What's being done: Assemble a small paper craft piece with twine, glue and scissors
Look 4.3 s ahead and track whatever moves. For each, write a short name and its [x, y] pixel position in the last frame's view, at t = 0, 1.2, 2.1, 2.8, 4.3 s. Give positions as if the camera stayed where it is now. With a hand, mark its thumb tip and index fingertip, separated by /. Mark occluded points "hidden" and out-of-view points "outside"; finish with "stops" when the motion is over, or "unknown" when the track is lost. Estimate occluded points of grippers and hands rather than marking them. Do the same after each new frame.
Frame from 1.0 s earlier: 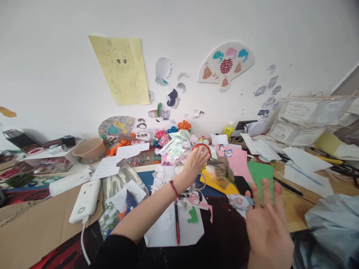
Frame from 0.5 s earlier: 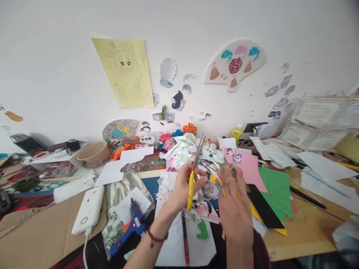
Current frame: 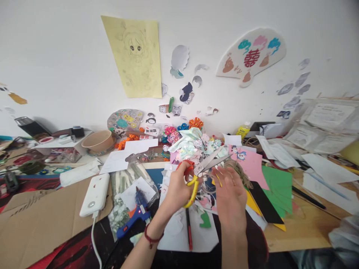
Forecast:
scissors with red and yellow handles: [198, 171] [203, 192] [200, 201] [200, 204] [203, 221]
short twine piece with yellow paper tab: [218, 178] [229, 193] [229, 190] [231, 194] [239, 204]
left hand: [204, 179]/[193, 176] [206, 202]/[194, 198] [200, 215]/[192, 203] [200, 218]/[193, 210] [205, 236]/[188, 238]
right hand: [226, 177]/[228, 168] [232, 196]/[227, 204] [237, 177]/[233, 195] [238, 183]/[231, 196] [246, 209]/[238, 212]

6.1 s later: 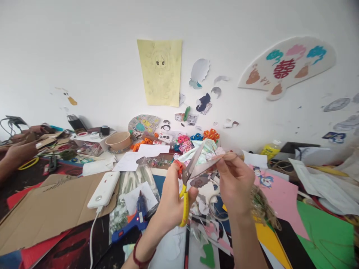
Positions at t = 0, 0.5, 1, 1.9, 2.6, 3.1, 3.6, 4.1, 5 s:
scissors with red and yellow handles: [186, 176] [198, 182] [195, 182] [196, 183] [183, 176] [184, 165] [183, 164] [186, 166] [199, 188]
short twine piece with yellow paper tab: [219, 155] [226, 160] [225, 161] [230, 162] [216, 154] [208, 156] [208, 161] [212, 163] [225, 167]
left hand: [196, 182]/[190, 169] [205, 190]/[199, 178] [205, 188]/[197, 181] [204, 191]/[194, 190] [190, 179]/[192, 181] [201, 166]/[192, 170] [204, 169]/[195, 175] [201, 169]/[195, 176] [199, 189]/[192, 188]
right hand: [217, 158]/[216, 161] [216, 161]/[214, 162] [215, 161]/[214, 162] [219, 163]/[219, 167] [214, 156]/[212, 162] [207, 157]/[204, 162] [207, 167]/[199, 160] [214, 164]/[211, 165] [223, 157]/[218, 165]

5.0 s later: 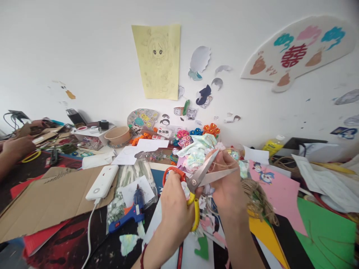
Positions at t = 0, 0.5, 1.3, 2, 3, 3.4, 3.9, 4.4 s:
scissors with red and yellow handles: [193, 183] [194, 182] [192, 180] [178, 172] [194, 182] stops
short twine piece with yellow paper tab: [219, 162] [216, 164] [212, 159] [201, 153] [212, 153] stops
left hand: [194, 184]/[186, 183] [192, 183]/[185, 184] [193, 185]/[188, 186] [197, 170]/[187, 171] [198, 187]/[190, 178] [197, 188]/[190, 179] [196, 187]/[191, 181] [195, 189]/[189, 186]
right hand: [217, 151]/[213, 160] [219, 154]/[211, 159] [215, 152]/[210, 157] [203, 154]/[204, 160] [211, 155]/[211, 165] stops

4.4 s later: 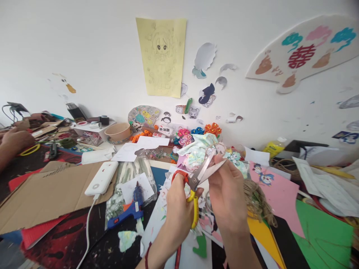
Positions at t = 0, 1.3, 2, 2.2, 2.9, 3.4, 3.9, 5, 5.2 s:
scissors with red and yellow handles: [194, 182] [195, 189] [196, 189] [195, 189] [195, 190] [195, 191] [195, 191] [195, 146] [193, 147]
short twine piece with yellow paper tab: [216, 151] [224, 152] [223, 152] [223, 152] [219, 153] [218, 153] [219, 154] [220, 140] [217, 145]
left hand: [196, 188]/[190, 185] [198, 194]/[190, 197] [197, 195]/[190, 199] [196, 194]/[190, 199] [198, 195]/[192, 199] [199, 194]/[192, 200] [201, 194]/[190, 205] [214, 148]/[206, 151] [213, 151]/[203, 153]
right hand: [216, 156]/[213, 166] [229, 154]/[224, 164] [229, 154]/[224, 166] [229, 154]/[225, 167] [228, 155]/[224, 168] [226, 155]/[223, 164] [225, 156]/[224, 165] [223, 142]/[217, 151] [224, 142]/[214, 143]

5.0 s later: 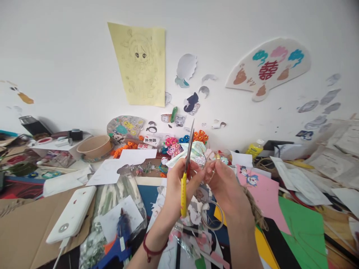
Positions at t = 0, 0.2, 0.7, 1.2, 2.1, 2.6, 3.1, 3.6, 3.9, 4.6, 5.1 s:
scissors with red and yellow handles: [186, 168] [184, 170] [183, 175] [191, 187] [191, 189] [188, 186] [185, 191] [185, 197] [183, 197] [181, 202] [181, 200]
short twine piece with yellow paper tab: [211, 160] [210, 166] [213, 167] [219, 163] [217, 164] [215, 163] [217, 166] [219, 168] [221, 168] [221, 172] [222, 172]
left hand: [206, 170]/[198, 173] [206, 174]/[196, 175] [196, 178]/[190, 178] [196, 194]/[189, 186] [199, 195]/[187, 192] [197, 193]/[175, 199] [190, 194]/[182, 192] [191, 205]/[174, 205] [188, 205]/[170, 207] [187, 209]/[167, 212] [186, 209]/[166, 214]
right hand: [215, 161]/[210, 171] [217, 163]/[205, 162] [220, 166]/[218, 168] [224, 169]/[221, 176] [215, 172]/[213, 173] [221, 168]/[215, 171] [219, 169]/[218, 174] [222, 172]/[222, 179] [223, 173]/[223, 180] [222, 175]/[221, 182] [224, 173]/[223, 179]

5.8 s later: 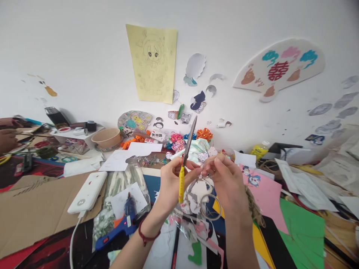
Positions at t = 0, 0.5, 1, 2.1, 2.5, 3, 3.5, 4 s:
scissors with red and yellow handles: [184, 161] [186, 162] [184, 158] [180, 167] [185, 179] [190, 182] stops
short twine piece with yellow paper tab: [206, 168] [208, 166] [205, 165] [219, 158] [219, 158] [218, 160] stops
left hand: [203, 169]/[193, 171] [209, 176]/[195, 176] [203, 177]/[188, 175] [190, 176]/[182, 178] [190, 188]/[187, 172] [194, 191]/[186, 188] [200, 190]/[185, 189] [195, 188]/[185, 196]
right hand: [215, 159]/[212, 169] [213, 158]/[212, 171] [209, 163]/[207, 154] [222, 161]/[226, 182] [219, 162]/[218, 179] [213, 165]/[211, 179] [213, 167]/[208, 178] [216, 166]/[213, 180]

